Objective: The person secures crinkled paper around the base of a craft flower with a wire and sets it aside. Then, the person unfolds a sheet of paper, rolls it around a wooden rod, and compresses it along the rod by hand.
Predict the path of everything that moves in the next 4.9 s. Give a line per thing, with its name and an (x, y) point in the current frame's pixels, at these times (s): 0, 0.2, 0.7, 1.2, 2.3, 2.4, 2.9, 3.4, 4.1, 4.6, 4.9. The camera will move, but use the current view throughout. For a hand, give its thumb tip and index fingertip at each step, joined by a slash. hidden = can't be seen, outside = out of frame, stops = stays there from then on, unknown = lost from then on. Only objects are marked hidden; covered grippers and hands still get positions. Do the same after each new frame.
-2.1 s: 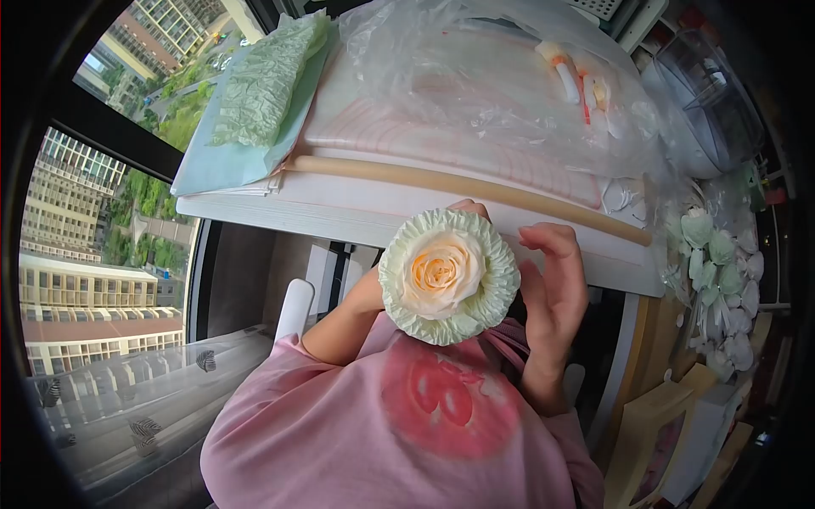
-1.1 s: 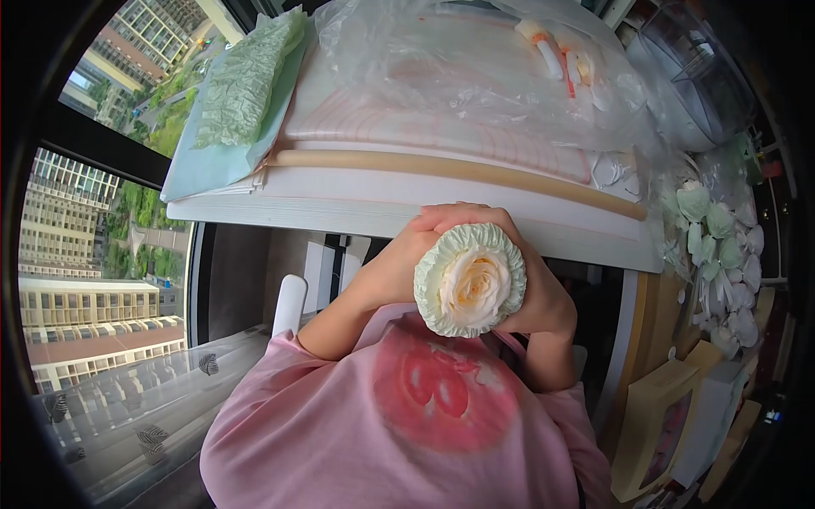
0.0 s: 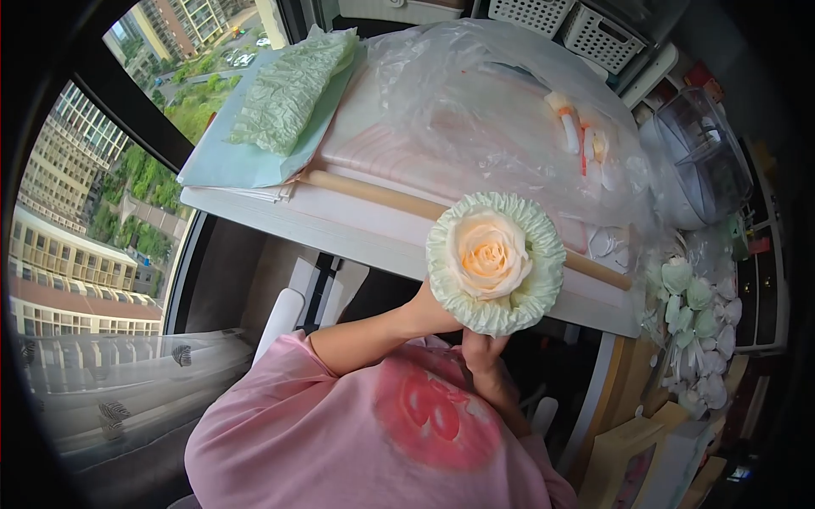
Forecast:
peach craft rose wrapped in green crinkled paper: (494, 262) (511, 276) (505, 306) (500, 304) (492, 299) (491, 300) (486, 299) (485, 310) (469, 285) (479, 284) (445, 247)
left hand: (504, 300)/(500, 241) (514, 311)/(508, 238) (496, 350)/(525, 284) (489, 335)/(505, 285) (501, 302)/(506, 274) (501, 297)/(506, 269) (495, 308)/(499, 279) (489, 321)/(495, 295) (474, 292)/(482, 258) (485, 297)/(486, 260) (491, 281)/(476, 263)
right hand: (461, 312)/(483, 277) (463, 319)/(484, 277) (511, 346)/(480, 296) (505, 340)/(500, 267) (435, 352)/(561, 245) (430, 346)/(550, 247) (460, 373)/(542, 244) (457, 373)/(530, 249) (538, 372)/(551, 241) (529, 297)/(537, 241) (566, 296)/(567, 231)

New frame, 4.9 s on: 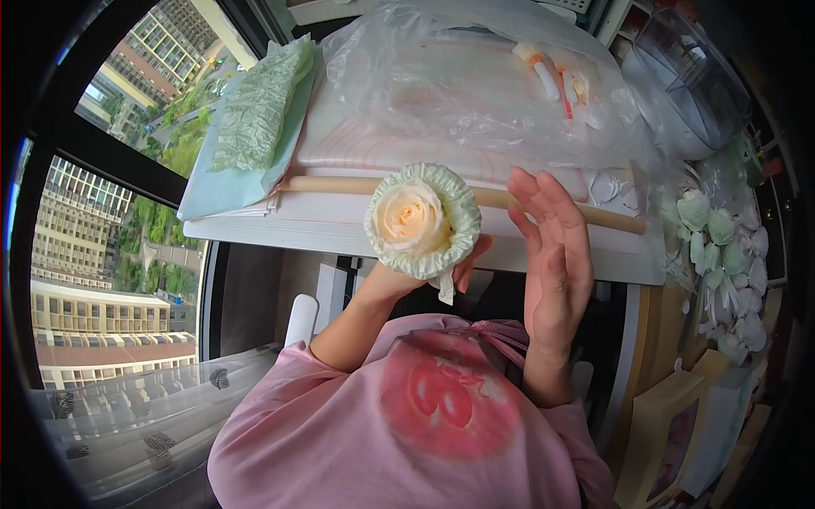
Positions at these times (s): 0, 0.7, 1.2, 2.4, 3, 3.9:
peach craft rose wrapped in green crinkled paper: (423, 223) (394, 207) (389, 223) (403, 216) (408, 217) (425, 244)
left hand: (477, 248)/(460, 233) (424, 233)/(462, 227) (394, 271)/(475, 201) (435, 252)/(498, 195) (437, 249)/(502, 205) (458, 286)/(493, 225)
right hand: (546, 250)/(541, 177) (445, 272)/(469, 240) (443, 275)/(464, 248) (460, 262)/(466, 253) (475, 259)/(471, 249) (451, 274)/(458, 231)

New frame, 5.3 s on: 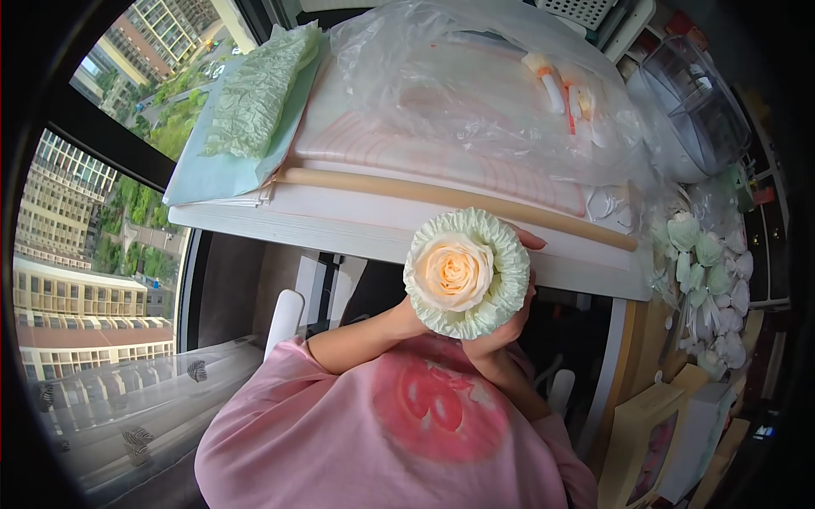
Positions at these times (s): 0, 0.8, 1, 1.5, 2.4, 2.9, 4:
peach craft rose wrapped in green crinkled paper: (466, 272) (463, 289) (472, 301) (493, 316) (479, 232) (478, 228) (480, 323)
left hand: (502, 282)/(504, 256) (473, 287)/(469, 268) (480, 294)/(471, 276) (489, 310)/(508, 283) (501, 289)/(507, 249) (496, 289)/(507, 266) (480, 314)/(497, 281)
right hand: (452, 280)/(481, 262) (485, 332)/(510, 230) (453, 327)/(494, 218) (459, 336)/(451, 267) (485, 299)/(513, 204) (492, 273)/(512, 259) (456, 342)/(455, 285)

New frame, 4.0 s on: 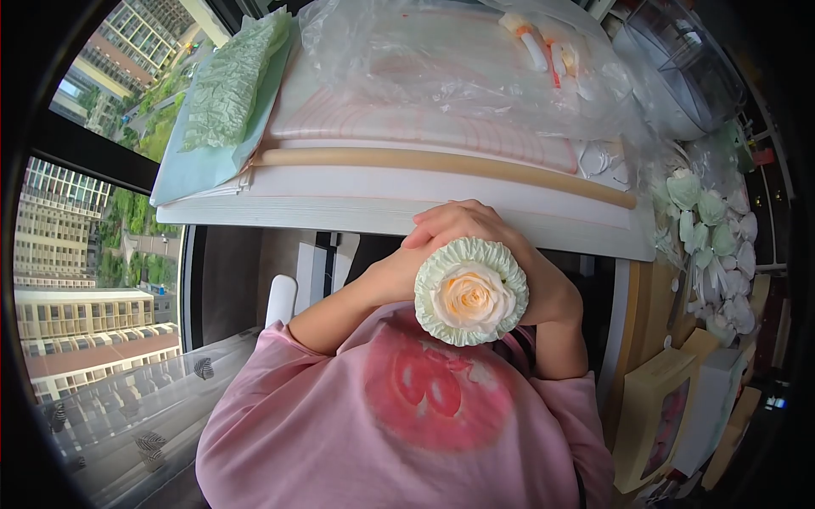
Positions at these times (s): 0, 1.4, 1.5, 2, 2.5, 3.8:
peach craft rose wrapped in green crinkled paper: (470, 290) (472, 294) (460, 270) (447, 246) (456, 256) (384, 155)
left hand: (472, 281)/(487, 245) (490, 278)/(498, 231) (484, 274)/(495, 230) (475, 255)/(487, 215) (470, 255)/(480, 220) (458, 164)/(432, 203)
right hand: (443, 312)/(434, 249) (443, 326)/(432, 267) (436, 313)/(427, 190) (405, 340)/(468, 173) (419, 351)/(520, 159) (470, 253)/(535, 182)

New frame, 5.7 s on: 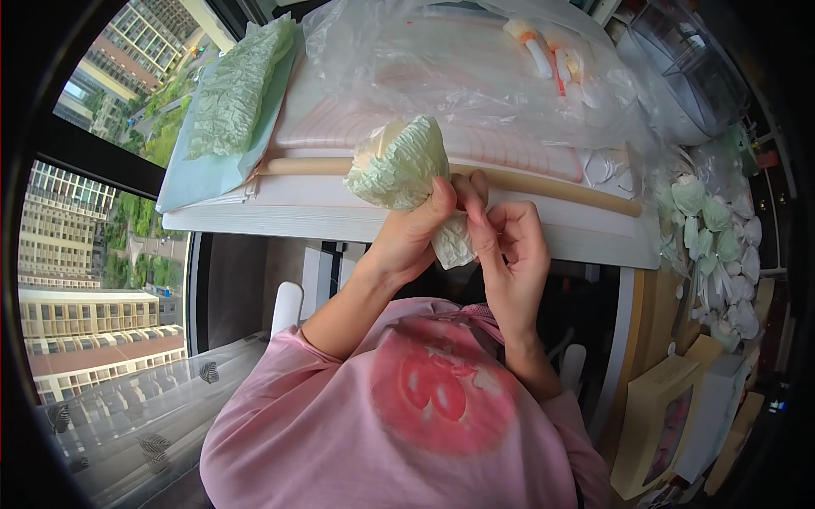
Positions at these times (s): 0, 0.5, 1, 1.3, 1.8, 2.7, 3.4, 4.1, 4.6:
peach craft rose wrapped in green crinkled paper: (404, 171) (409, 178) (397, 177) (394, 175) (401, 167) (412, 176) (477, 167) (539, 211) (700, 237)
left hand: (427, 179)/(477, 225) (438, 200)/(503, 221) (452, 207)/(457, 215) (452, 199)/(434, 227) (452, 179)/(434, 225) (448, 229)/(511, 226) (482, 224)/(498, 190) (514, 274)/(530, 238) (580, 184)/(594, 179)
right hand: (473, 218)/(484, 219) (470, 220)/(476, 220) (480, 234)/(479, 232) (448, 252)/(450, 252) (443, 273)/(443, 272) (455, 234)/(458, 201) (485, 233)/(499, 223) (505, 258)/(512, 235) (673, 251)/(672, 223)

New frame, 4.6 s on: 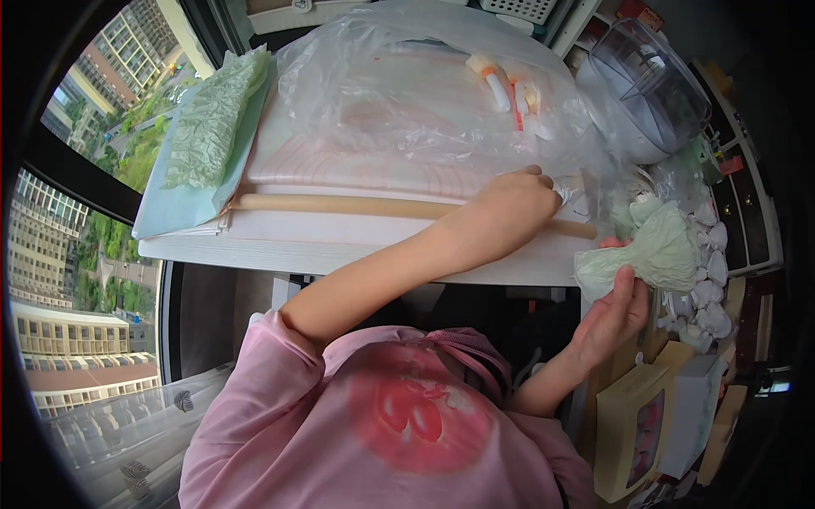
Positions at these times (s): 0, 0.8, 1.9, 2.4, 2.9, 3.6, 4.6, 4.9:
peach craft rose wrapped in green crinkled paper: (653, 252) (650, 252) (496, 190) (494, 190) (498, 178) (432, 174) (419, 179) (410, 176)
thin white wire tie: hidden hidden (474, 216) (445, 209) (487, 232) (455, 215) (458, 223) (447, 219)
left hand: (533, 214)/(547, 208) (563, 215)/(562, 211) (467, 217)/(461, 212) (456, 217)/(438, 202) (466, 239)/(469, 211) (439, 223)/(449, 197) (432, 237)/(438, 207) (432, 230)/(437, 196)
right hand: (626, 268)/(625, 242) (628, 265)/(629, 244) (486, 229)/(476, 214) (480, 226)/(473, 219) (471, 224)/(492, 202) (445, 240)/(467, 212) (446, 257)/(473, 224) (431, 250)/(457, 217)

